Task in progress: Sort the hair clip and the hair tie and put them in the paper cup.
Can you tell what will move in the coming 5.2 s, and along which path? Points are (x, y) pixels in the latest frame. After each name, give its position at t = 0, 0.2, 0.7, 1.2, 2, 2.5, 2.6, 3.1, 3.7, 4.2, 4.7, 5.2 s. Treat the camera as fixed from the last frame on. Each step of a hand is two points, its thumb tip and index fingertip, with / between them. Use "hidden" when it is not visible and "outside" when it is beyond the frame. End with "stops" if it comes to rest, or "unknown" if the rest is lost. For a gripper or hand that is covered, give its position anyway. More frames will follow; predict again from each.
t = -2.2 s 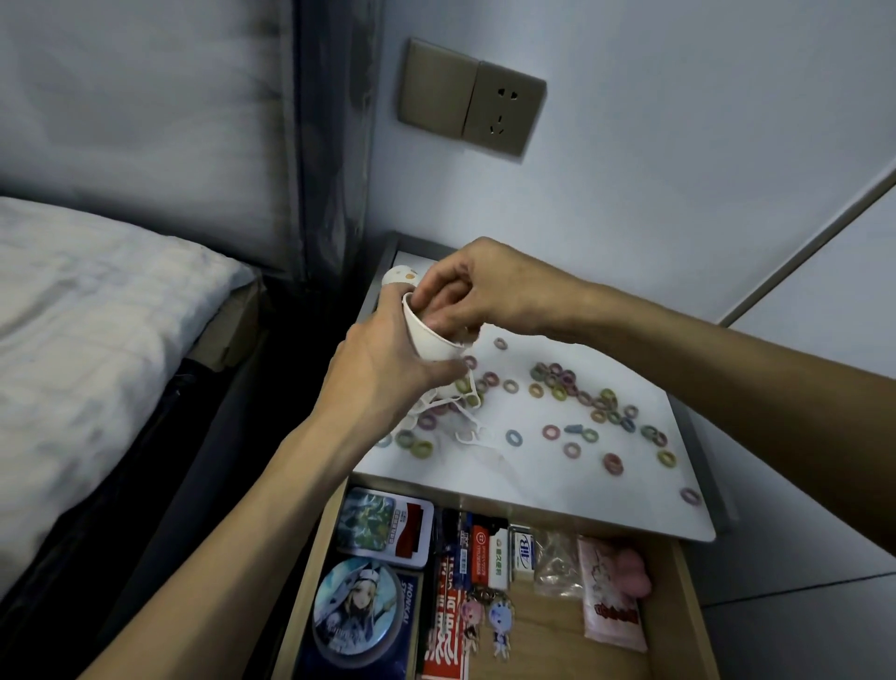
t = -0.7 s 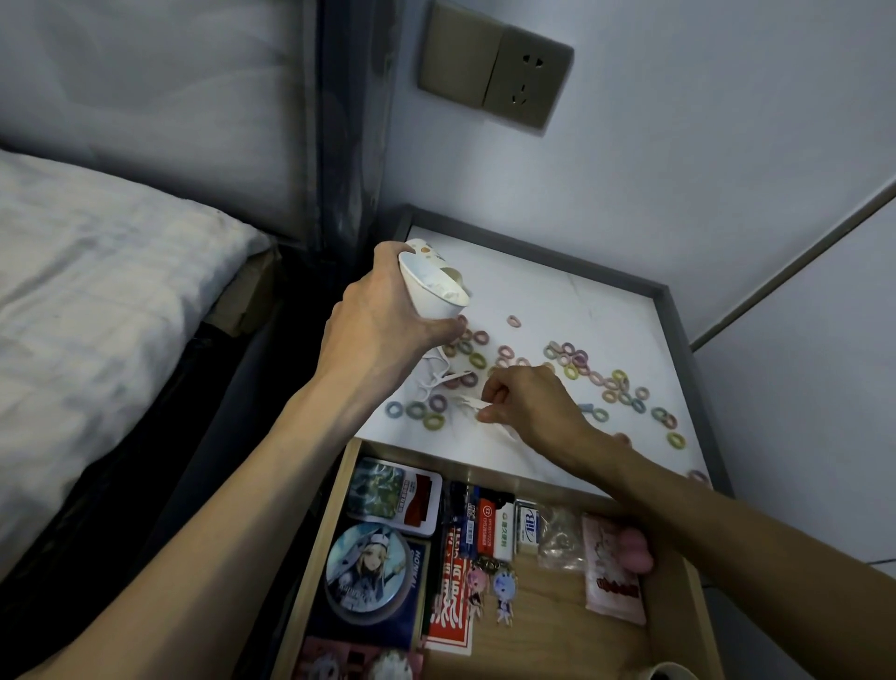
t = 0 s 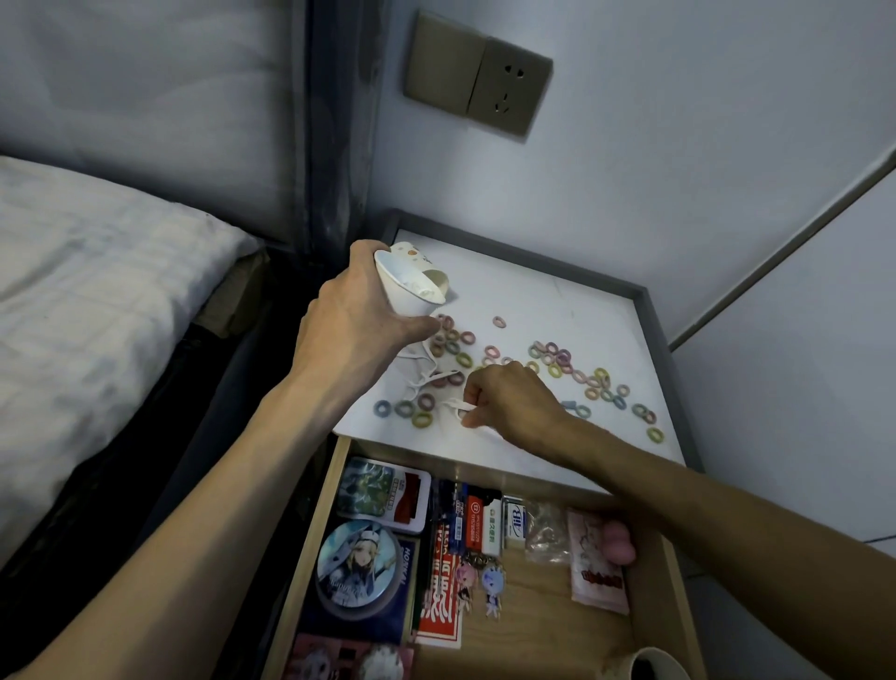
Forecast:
white paper cup with floss picks: (407, 286) (401, 284) (421, 299) (311, 241) (334, 247) (362, 267) (372, 270) (371, 262) (374, 263) (371, 262) (369, 262) (363, 263)
white floss pick: (462, 408) (476, 378) (452, 294) hidden hidden hidden hidden hidden hidden hidden hidden hidden
white floss pick: hidden hidden hidden (397, 352) (395, 357) (397, 228) (366, 249) hidden hidden hidden hidden hidden
small bunch of white floss picks: (437, 379) (437, 379) (437, 379) (437, 379) (437, 379) (437, 379) (437, 379) (437, 379) (429, 375) (427, 352) (420, 350) (425, 314)
left hand: (448, 319)/(394, 255) (441, 318)/(388, 253) (457, 324)/(413, 251) (359, 271)/(291, 204) (378, 276)/(313, 211) (404, 299)/(352, 233) (412, 302)/(362, 237) (407, 296)/(355, 227) (410, 296)/(356, 225) (407, 294)/(352, 223) stops
right hand: (467, 422)/(472, 412) (472, 385)/(474, 382) (420, 290)/(407, 300) (407, 301)/(418, 302) (414, 349)/(420, 345) (410, 236)/(403, 237) (378, 251)/(366, 247) (433, 309)/(421, 298) (430, 381)/(430, 373) (432, 345)/(437, 343) (427, 361)/(438, 353) (437, 322)/(435, 333)

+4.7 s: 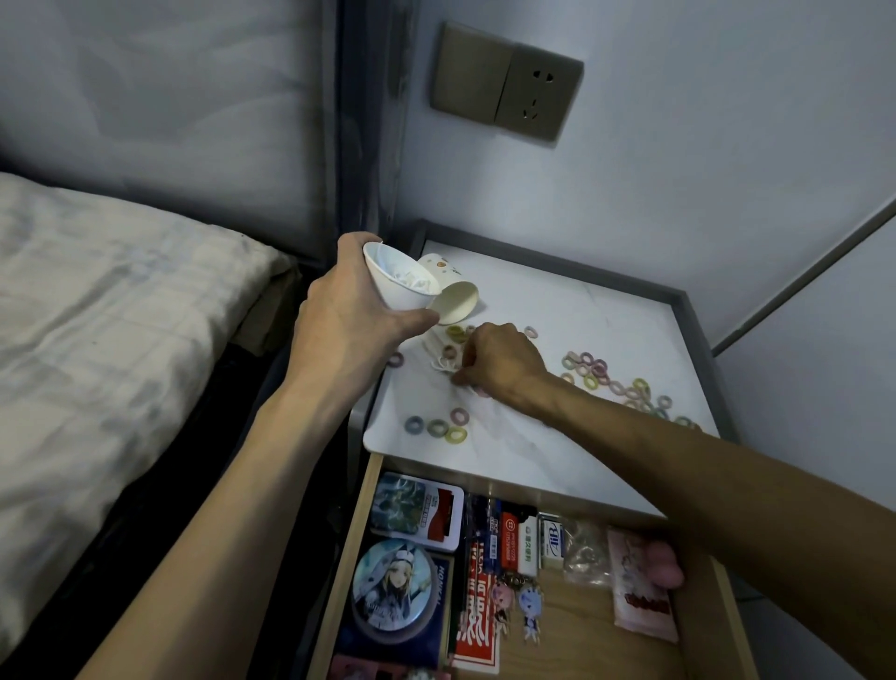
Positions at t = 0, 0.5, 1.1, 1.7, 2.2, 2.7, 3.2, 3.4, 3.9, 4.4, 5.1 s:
white paper cup with floss picks: (400, 279) (395, 281) (478, 331) (641, 503) (719, 616) (707, 621) (697, 620) (693, 619) (707, 640) (686, 623) (694, 614)
small bunch of white floss picks: (451, 365) (456, 328) hidden hidden hidden hidden hidden hidden hidden hidden hidden
left hand: (439, 311)/(383, 241) (436, 316)/(381, 246) (511, 369)/(479, 288) (668, 568)/(618, 426) outside/(691, 505) outside/(686, 518) outside/(676, 523) outside/(675, 527) outside/(689, 542) outside/(676, 530) outside/(674, 530)
right hand: (458, 375)/(469, 366) (468, 335)/(466, 347) (472, 319)/(460, 317) (622, 456)/(620, 436) (704, 560)/(699, 550) (801, 507)/(786, 498) (696, 604)/(684, 594) (714, 578)/(704, 569) (723, 631)/(721, 625) (712, 652)/(685, 640) (713, 562)/(697, 545)

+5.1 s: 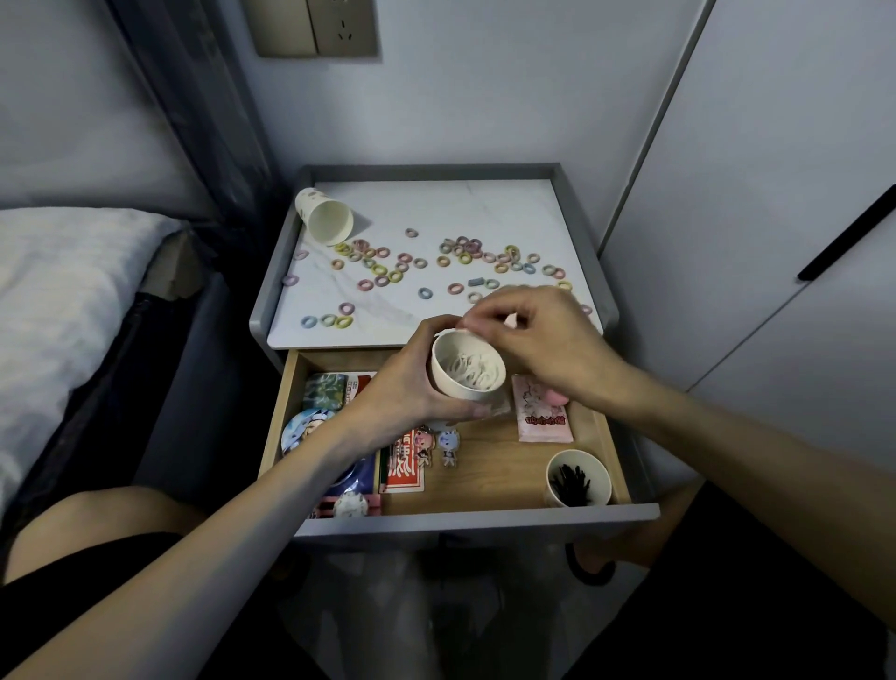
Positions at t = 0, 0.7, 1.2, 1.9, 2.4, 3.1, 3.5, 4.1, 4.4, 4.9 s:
white paper cup with floss picks: (466, 366) (497, 430) (509, 477) stops
white paper cup with orange print: (323, 216) (323, 216) (323, 216) (323, 216) (331, 219) (422, 267) (435, 292) (444, 311) stops
purple hair tie: (584, 308) (584, 308) (584, 308) (584, 308) (584, 308) (584, 308) (566, 300) (538, 286) hidden hidden
left hand: (490, 415)/(465, 322) (476, 403)/(486, 401) (494, 446)/(501, 441) (424, 332)/(427, 326) (280, 234)/(276, 226) (412, 298)/(396, 227) (429, 316)/(417, 228) (440, 329)/(431, 252) (454, 334)/(429, 243) (457, 325)/(427, 257)
right hand: (467, 325)/(461, 319) (513, 408)/(528, 435) (540, 390)/(547, 408) (476, 357)/(467, 350) (353, 228)/(335, 206) (437, 242)/(418, 249) (551, 280)/(552, 263) (528, 265)/(523, 264) (436, 292)/(424, 286) (451, 284)/(447, 278)

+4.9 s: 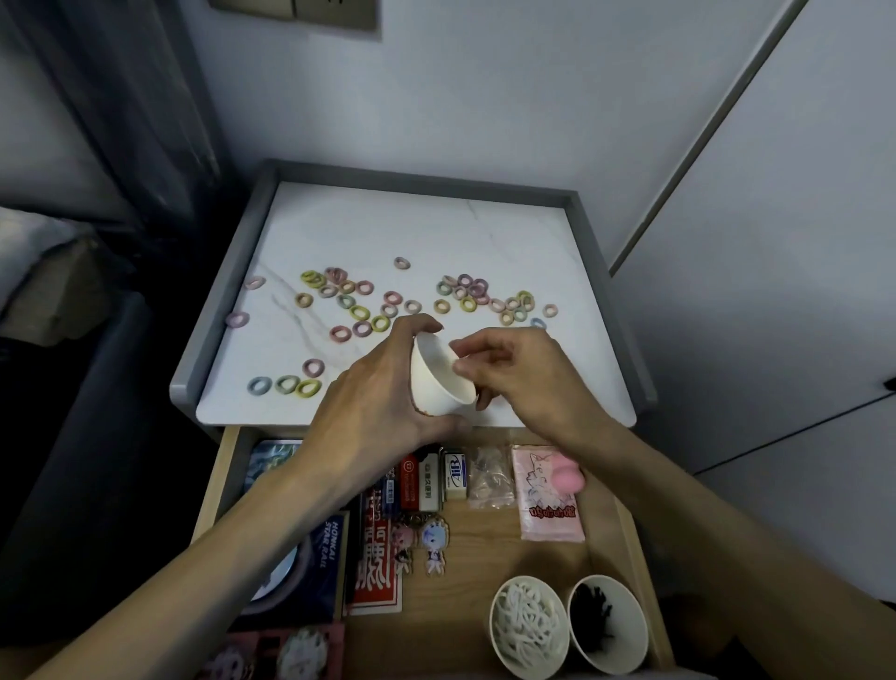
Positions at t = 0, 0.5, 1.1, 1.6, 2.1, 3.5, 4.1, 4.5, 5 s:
white paper cup with orange print: (438, 377) (420, 363) (416, 362) (417, 357) (421, 362) (419, 363) (407, 355) (399, 348) (404, 355)
left hand: (473, 424)/(436, 323) (448, 408)/(415, 311) (452, 403)/(414, 305) (449, 402)/(408, 306) (449, 404)/(412, 309) (449, 405)/(411, 313) (439, 393)/(394, 306) (434, 387)/(389, 298) (439, 394)/(393, 303)
right hand: (463, 355)/(457, 345) (516, 321)/(515, 312) (431, 356)/(417, 345) (501, 368)/(510, 335) (488, 360)/(488, 354) (474, 323)/(480, 327) (462, 283)/(445, 278) (463, 321)/(453, 315) (465, 308)/(456, 305)

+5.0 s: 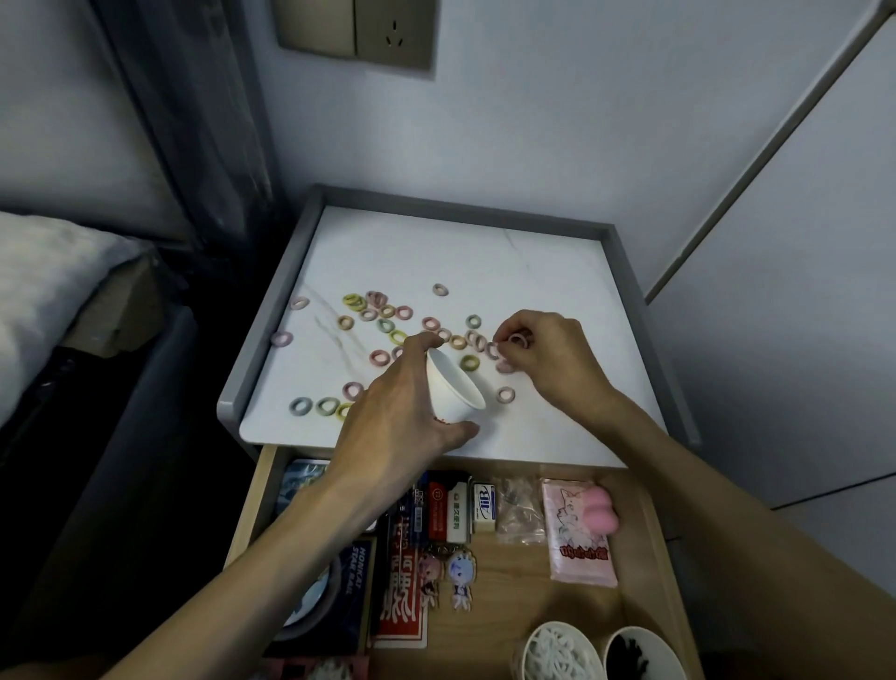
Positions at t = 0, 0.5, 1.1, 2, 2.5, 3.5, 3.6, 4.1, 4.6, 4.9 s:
white paper cup with orange print: (451, 387) (449, 378) (435, 373) (445, 388) (380, 348) (409, 363) (401, 354) (344, 336) (352, 350) (330, 338)
left hand: (480, 427)/(438, 333) (481, 415)/(434, 323) (472, 406)/(423, 323) (483, 418)/(439, 330) (421, 381)/(365, 301) (444, 397)/(401, 308) (430, 390)/(381, 302) (382, 371)/(320, 285) (383, 387)/(327, 300) (368, 373)/(302, 288)
right hand: (505, 339)/(495, 336) (490, 329)/(470, 319) (465, 367)/(472, 348) (449, 381)/(437, 366) (440, 420)/(448, 352) (414, 363)/(387, 358) (414, 316)/(398, 314) (405, 341)/(404, 336) (372, 321)/(368, 316) (367, 287)/(354, 285)

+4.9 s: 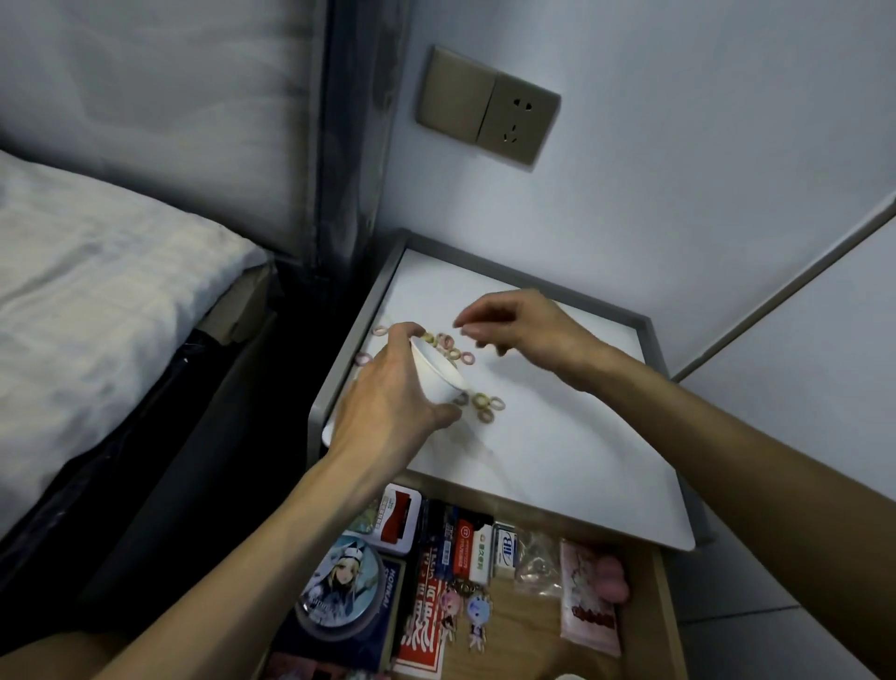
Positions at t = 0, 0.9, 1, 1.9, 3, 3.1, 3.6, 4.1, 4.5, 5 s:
white paper cup with orange print: (435, 372) (411, 366) (413, 367) (419, 367) (419, 361) (420, 363) (416, 363) (368, 332) (384, 348) (407, 363)
left hand: (461, 408)/(421, 326) (432, 402)/(398, 317) (434, 403)/(400, 318) (442, 400)/(406, 317) (447, 397)/(403, 314) (448, 400)/(406, 317) (445, 399)/(406, 317) (405, 366)/(350, 288) (412, 385)/(370, 309) (437, 403)/(403, 318)
right hand: (468, 334)/(457, 331) (475, 366)/(465, 367) (485, 361)/(475, 360) (467, 355)/(458, 351) (494, 406)/(485, 407) (495, 400)/(486, 399) (439, 339)/(421, 321) (436, 413)/(432, 400) (473, 398)/(468, 399) (422, 366)/(400, 350)

